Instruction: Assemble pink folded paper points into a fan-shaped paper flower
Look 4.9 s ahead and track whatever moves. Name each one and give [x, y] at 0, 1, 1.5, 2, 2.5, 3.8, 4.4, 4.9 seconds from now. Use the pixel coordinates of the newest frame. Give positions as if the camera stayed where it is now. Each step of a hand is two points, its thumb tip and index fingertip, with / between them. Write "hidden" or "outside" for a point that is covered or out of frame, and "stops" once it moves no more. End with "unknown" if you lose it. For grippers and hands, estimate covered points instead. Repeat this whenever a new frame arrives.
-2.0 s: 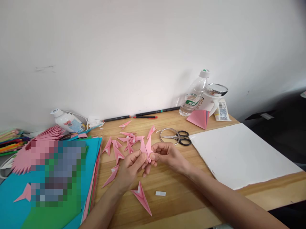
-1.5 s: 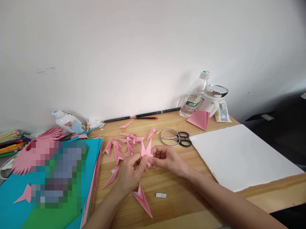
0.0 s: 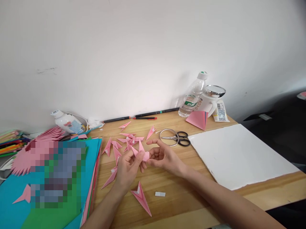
pink paper fan assembly: [141, 153] [134, 146] [140, 149] [141, 151] stops
pink folded paper point: [151, 132] [153, 134] [152, 141] [149, 146] [147, 149] stops
left hand: [146, 152]/[144, 161] [139, 148]/[139, 151] [143, 150]/[144, 154] [145, 151]/[145, 156] stops
right hand: [147, 163]/[148, 145] [159, 137]/[157, 134] [154, 143]/[153, 147] [151, 148]/[151, 152] [149, 152]/[148, 152] [149, 160]/[148, 153] stops

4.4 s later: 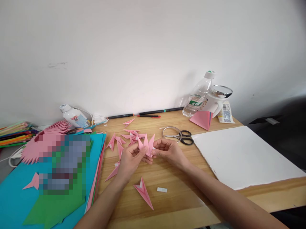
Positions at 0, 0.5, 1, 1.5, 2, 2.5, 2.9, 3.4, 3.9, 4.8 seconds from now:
pink paper fan assembly: [146, 147] [146, 147] [146, 146] [148, 147] [152, 161] [149, 150] [144, 146] [144, 148] stops
left hand: [149, 147]/[149, 152] [150, 148]/[149, 152] [150, 148]/[150, 152] [151, 150]/[151, 151] [145, 160]/[153, 156] [150, 153]/[150, 153] [150, 148]/[149, 149] [150, 151]/[148, 152] stops
right hand: [153, 155]/[151, 149] [153, 154]/[152, 148] [153, 155]/[153, 148] [152, 154]/[154, 145] [162, 158]/[154, 157] [155, 153]/[152, 148] [153, 150]/[153, 142] [153, 151]/[150, 153] [155, 152]/[151, 155] [152, 154]/[152, 158]

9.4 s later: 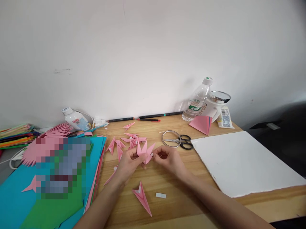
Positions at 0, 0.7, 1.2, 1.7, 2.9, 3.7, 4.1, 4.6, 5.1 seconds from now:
pink paper fan assembly: [145, 153] [128, 140] [131, 141] [139, 151] [144, 152] stops
pink folded paper point: [142, 198] [142, 198] [142, 184] [155, 147] [152, 150] stops
white tape backing strip: [152, 155] [135, 167] [135, 167] [135, 167] hidden hidden hidden hidden hidden
left hand: [150, 155]/[149, 158] [133, 142]/[132, 143] [137, 144]/[135, 144] [146, 151]/[144, 152] [150, 154]/[149, 154] [150, 154]/[149, 155] [151, 155]/[150, 156] stops
right hand: [155, 157]/[154, 159] [153, 180]/[144, 184] [143, 188]/[143, 182] [154, 150]/[151, 148] [151, 155]/[147, 152] [151, 154]/[150, 152] [151, 155]/[151, 153] [151, 156]/[151, 155] [151, 158]/[151, 157]

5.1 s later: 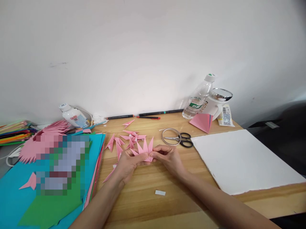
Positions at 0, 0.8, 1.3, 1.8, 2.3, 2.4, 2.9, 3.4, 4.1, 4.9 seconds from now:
right hand: [150, 156]/[150, 155] [149, 159]/[147, 154] [149, 159]/[150, 153] [151, 153]/[151, 152] [151, 149]/[151, 151] [152, 148]/[151, 150] [151, 152]/[148, 155] [152, 152]/[150, 157] [150, 153]/[149, 158] [152, 155]/[148, 156]

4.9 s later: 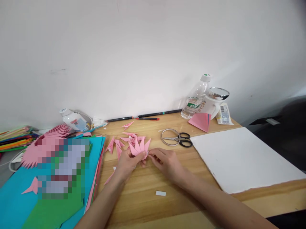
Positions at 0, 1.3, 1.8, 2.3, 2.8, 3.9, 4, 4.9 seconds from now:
pink paper fan assembly: [141, 150] [141, 149] [142, 150] [140, 146] [133, 141] [125, 140] [126, 140] [132, 142]
pink folded paper point: [141, 138] [141, 138] [141, 138] [141, 138] [141, 138] [144, 142] [147, 142] [149, 156]
white tape backing strip: hidden hidden hidden [149, 153] [139, 177] stops
left hand: [148, 152]/[146, 158] [149, 153]/[147, 157] [150, 154]/[149, 157] [147, 151]/[145, 154] [137, 145]/[135, 147] [133, 144]/[131, 142] [133, 144]/[131, 142] [141, 147]/[138, 145]
right hand: [151, 156]/[148, 158] [152, 157]/[148, 160] [153, 155]/[151, 158] [153, 158]/[151, 160] [150, 166]/[148, 167] [153, 144]/[150, 142] [154, 142]/[154, 142] [148, 156]/[144, 149]

